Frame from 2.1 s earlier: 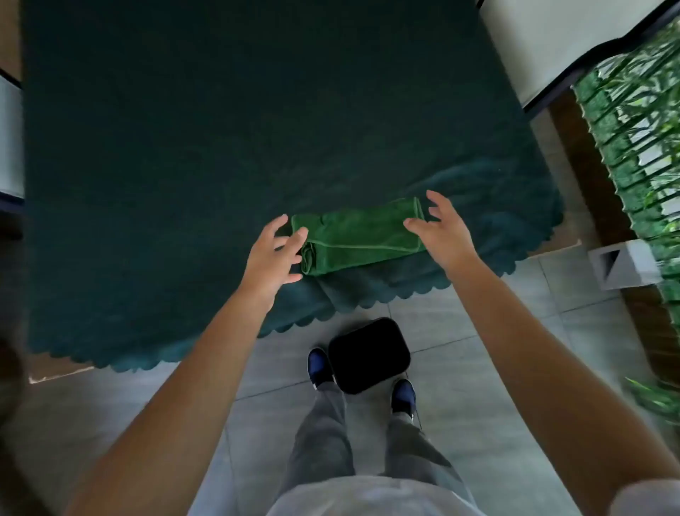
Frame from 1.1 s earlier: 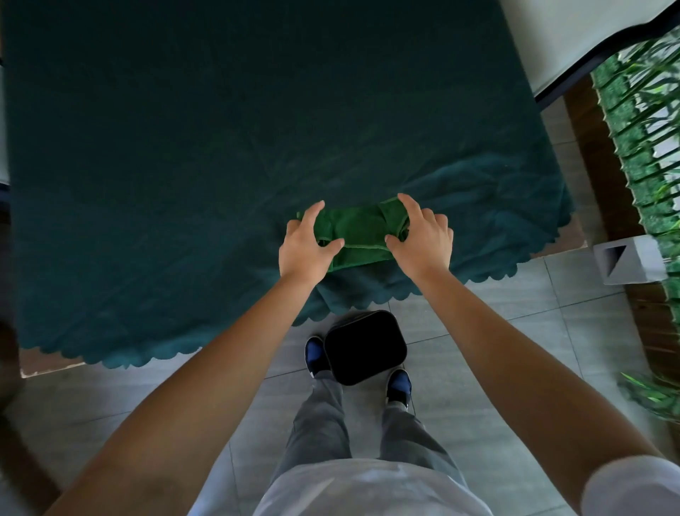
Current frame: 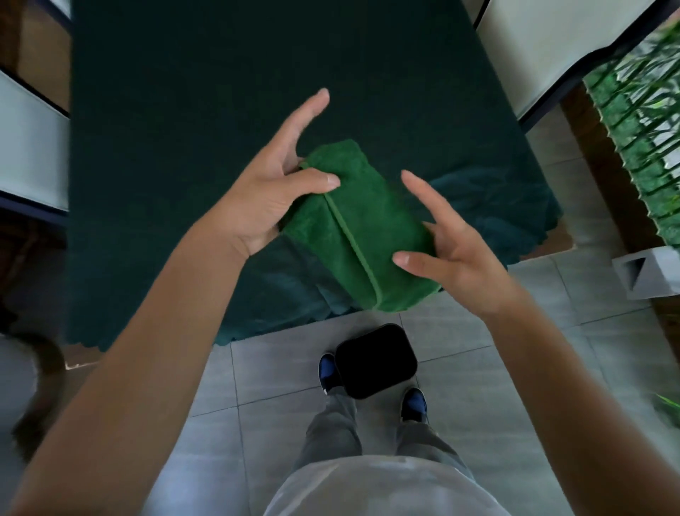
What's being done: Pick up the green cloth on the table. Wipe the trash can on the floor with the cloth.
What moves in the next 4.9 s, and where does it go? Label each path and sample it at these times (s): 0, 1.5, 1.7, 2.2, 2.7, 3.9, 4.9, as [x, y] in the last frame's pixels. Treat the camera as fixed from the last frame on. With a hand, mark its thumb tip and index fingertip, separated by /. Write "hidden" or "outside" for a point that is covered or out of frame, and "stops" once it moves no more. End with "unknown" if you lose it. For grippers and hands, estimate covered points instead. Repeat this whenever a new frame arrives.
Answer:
green cloth: [363, 226] outside outside outside outside [462, 427] [432, 384]
left hand: [335, 182]/[333, 102] outside/[672, 502] outside outside outside [414, 403]/[422, 404] [387, 395]/[385, 385]
right hand: [397, 260]/[400, 181] outside outside/[598, 482] outside outside [473, 419]/[478, 397] [435, 379]/[439, 363]

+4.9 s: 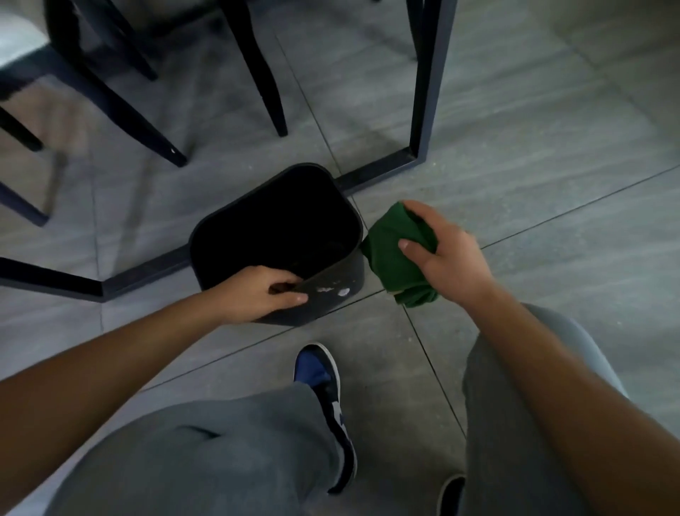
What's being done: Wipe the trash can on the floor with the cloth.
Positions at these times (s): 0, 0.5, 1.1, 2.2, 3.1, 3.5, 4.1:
green cloth: [398, 252] [406, 237] [438, 214] [406, 231] [404, 244] [364, 202] [386, 272]
black trash can: [278, 243] [305, 268] [345, 247] [335, 257] [335, 249] [323, 248] [313, 241]
left hand: [304, 301]/[306, 290] [288, 239]/[281, 256] [287, 218]/[288, 235] [298, 209]/[321, 232] [292, 218]/[298, 209] [306, 193]/[307, 203] [290, 196]/[291, 182]
right hand: [404, 240]/[406, 200] [415, 221]/[427, 184] [436, 201]/[453, 185] [408, 220]/[413, 209] [395, 245]/[410, 231] [353, 185]/[356, 181] [375, 284]/[386, 268]

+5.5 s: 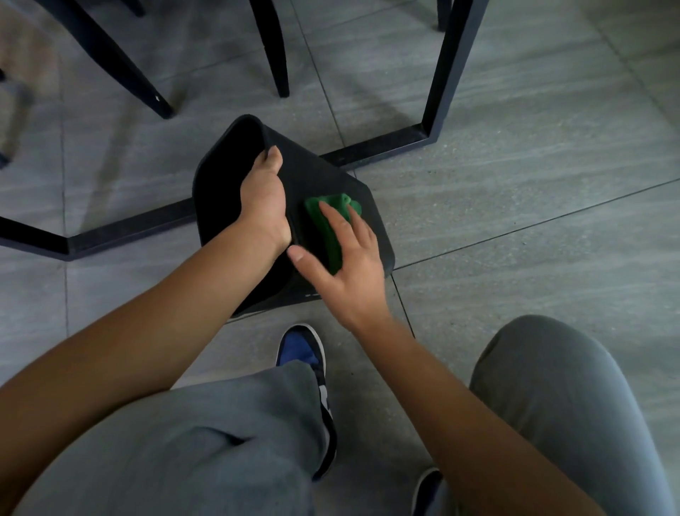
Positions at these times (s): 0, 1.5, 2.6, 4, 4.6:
green cloth: [331, 223] [352, 165] [335, 164] [330, 199] [427, 230]
black trash can: [289, 221] [308, 237] [305, 223] [320, 222] [323, 223]
left hand: [280, 150]/[275, 152] [297, 208]/[277, 243] [283, 216]/[294, 200] [282, 184]/[298, 177] [281, 177]/[292, 167]
right hand: [294, 247]/[324, 202] [352, 165]/[355, 128] [342, 164]/[343, 153] [319, 217]/[327, 193] [426, 230]/[435, 224]

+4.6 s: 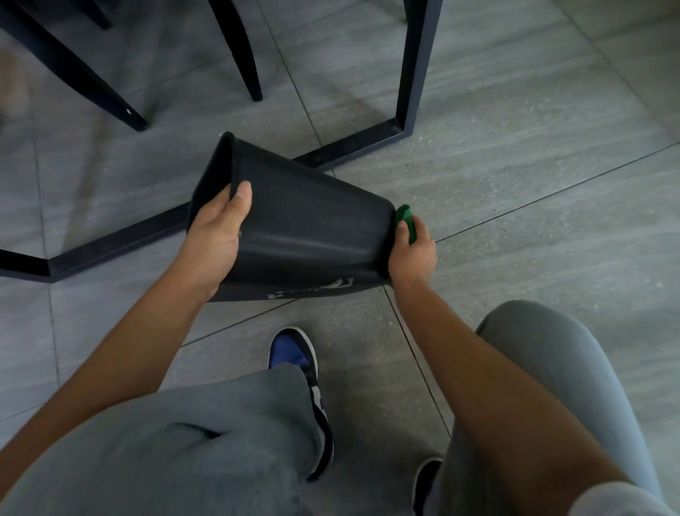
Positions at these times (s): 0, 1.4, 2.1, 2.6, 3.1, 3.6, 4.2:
green cloth: [405, 223] [351, 240] [354, 196] [242, 205] [309, 267] [358, 247] [398, 232]
black trash can: [294, 226] [273, 227] [269, 217] [266, 217] [264, 202] [249, 232] [289, 268]
left hand: [247, 183]/[259, 172] [223, 169]/[239, 178] [218, 165]/[236, 178] [174, 159]/[262, 174] [269, 245]/[276, 211] [242, 240]/[249, 244] [251, 219]/[266, 239]
right hand: [404, 224]/[413, 217] [343, 249]/[348, 218] [358, 175]/[358, 152] [234, 235]/[233, 193] [301, 260]/[292, 236] [370, 223]/[361, 202] [418, 205]/[408, 203]

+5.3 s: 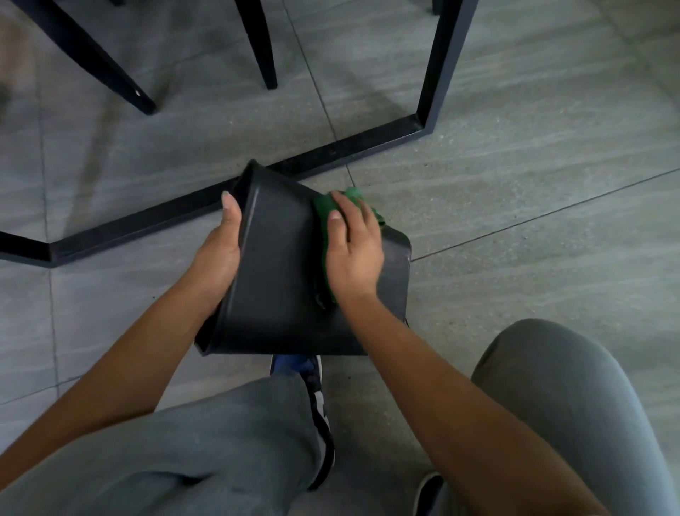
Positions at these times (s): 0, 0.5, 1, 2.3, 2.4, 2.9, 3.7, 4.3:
green cloth: [340, 221] [307, 257] [393, 247] [387, 272] [399, 272] [332, 215] [394, 281] [405, 270]
black trash can: [306, 268] [307, 274] [301, 259] [301, 252] [302, 250] [298, 256] [292, 258] [300, 255]
left hand: [232, 192]/[274, 222] [241, 206]/[268, 206] [239, 190]/[244, 189] [259, 180]/[257, 154] [256, 175]/[260, 157] [266, 197]/[265, 169] [267, 349]/[265, 300] [301, 164]/[293, 185]
right hand: [338, 213]/[334, 194] [287, 280]/[294, 255] [384, 248]/[396, 233] [379, 267]/[390, 248] [400, 255]/[409, 237] [323, 226]/[330, 200] [396, 256]/[409, 244] [410, 241]/[428, 222]

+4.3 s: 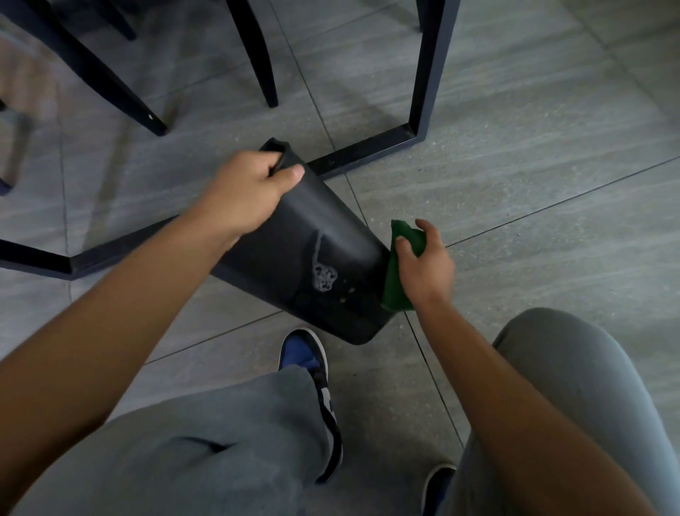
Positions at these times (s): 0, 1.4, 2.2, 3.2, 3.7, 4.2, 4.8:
green cloth: [402, 265] [350, 195] [391, 235] [277, 192] [389, 248] [422, 234] [344, 195]
black trash can: [303, 250] [313, 224] [297, 219] [316, 224] [303, 217] [292, 216] [276, 206]
left hand: [301, 168]/[294, 187] [285, 162]/[284, 199] [254, 180]/[268, 180] [215, 144]/[268, 165] [258, 181]/[268, 188] [256, 164]/[261, 180] [304, 186]/[297, 194]
right hand: [405, 237]/[422, 220] [360, 162]/[362, 142] [388, 217]/[400, 200] [248, 216]/[250, 179] [386, 240]/[399, 223] [435, 202]/[435, 194] [299, 129]/[337, 132]

